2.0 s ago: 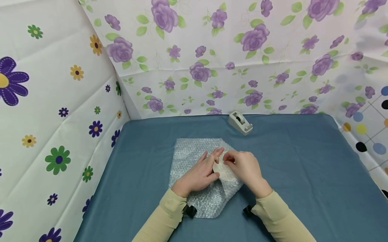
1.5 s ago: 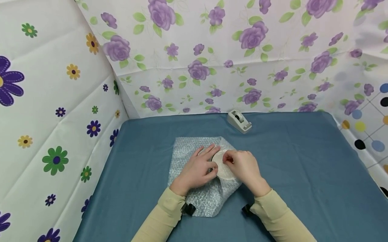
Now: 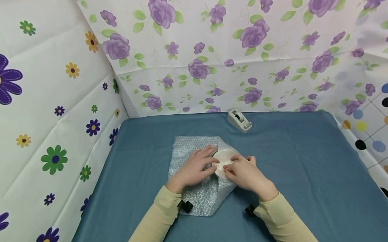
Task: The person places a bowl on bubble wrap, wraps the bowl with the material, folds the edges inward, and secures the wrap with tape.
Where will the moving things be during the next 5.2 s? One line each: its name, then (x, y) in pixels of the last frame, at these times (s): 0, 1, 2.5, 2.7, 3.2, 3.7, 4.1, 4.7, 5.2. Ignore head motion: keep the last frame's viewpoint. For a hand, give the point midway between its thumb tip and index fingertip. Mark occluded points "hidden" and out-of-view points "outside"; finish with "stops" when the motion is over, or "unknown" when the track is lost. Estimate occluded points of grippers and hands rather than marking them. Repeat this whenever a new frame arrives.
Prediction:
bubble wrap sheet: (202, 176) (200, 174) (199, 175) (199, 175) (201, 178) (205, 184) (205, 184) (206, 184) (210, 184)
left hand: (214, 162) (171, 142) (180, 141) (180, 140) (188, 142) (200, 149) (204, 152) (208, 156) (217, 161)

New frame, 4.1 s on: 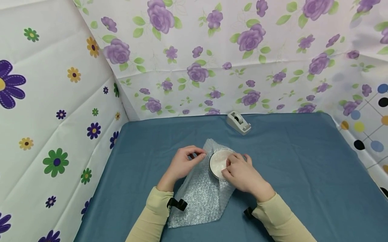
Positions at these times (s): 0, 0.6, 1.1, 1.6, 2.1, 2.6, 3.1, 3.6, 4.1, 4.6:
left hand: (204, 154) (207, 157) (216, 163) (217, 166) (216, 168) (214, 170) (213, 170) (213, 169) (196, 161) (180, 187)
right hand: (225, 174) (223, 174) (223, 174) (223, 175) (226, 175) (224, 166) (220, 167) (217, 167) stops

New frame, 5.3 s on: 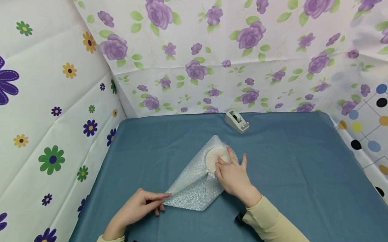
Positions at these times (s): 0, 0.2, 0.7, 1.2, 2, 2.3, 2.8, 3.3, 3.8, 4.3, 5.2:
bubble wrap sheet: (201, 178) (201, 178) (202, 177) (205, 174) (211, 167) (213, 167) (216, 166) (217, 166) (217, 166) stops
left hand: (166, 195) (165, 198) (165, 194) (172, 181) (199, 158) (205, 156) (208, 158) (212, 160) (212, 159) (212, 160) (215, 170)
right hand: (213, 164) (213, 163) (214, 164) (214, 163) (214, 163) (215, 165) (219, 167) (225, 171) (225, 172) (225, 163) (225, 155)

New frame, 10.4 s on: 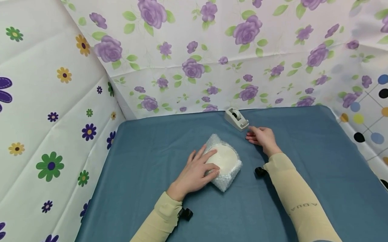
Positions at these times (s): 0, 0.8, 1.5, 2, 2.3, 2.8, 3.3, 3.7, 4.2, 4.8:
piece of clear tape: (248, 128) (248, 126) (248, 126) (253, 131) (245, 133) (224, 152) (224, 158) (223, 159) hidden hidden
right hand: (246, 128) (246, 129) (247, 129) (251, 132) (246, 135) (223, 153) (223, 158) (223, 159) (225, 158) (225, 154)

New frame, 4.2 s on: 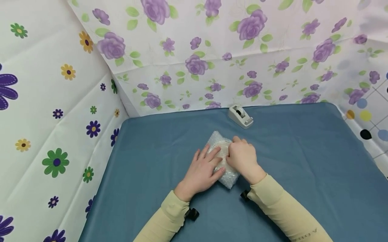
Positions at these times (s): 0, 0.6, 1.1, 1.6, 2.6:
right hand: (228, 156) (228, 151) (229, 151) (230, 151) (238, 143)

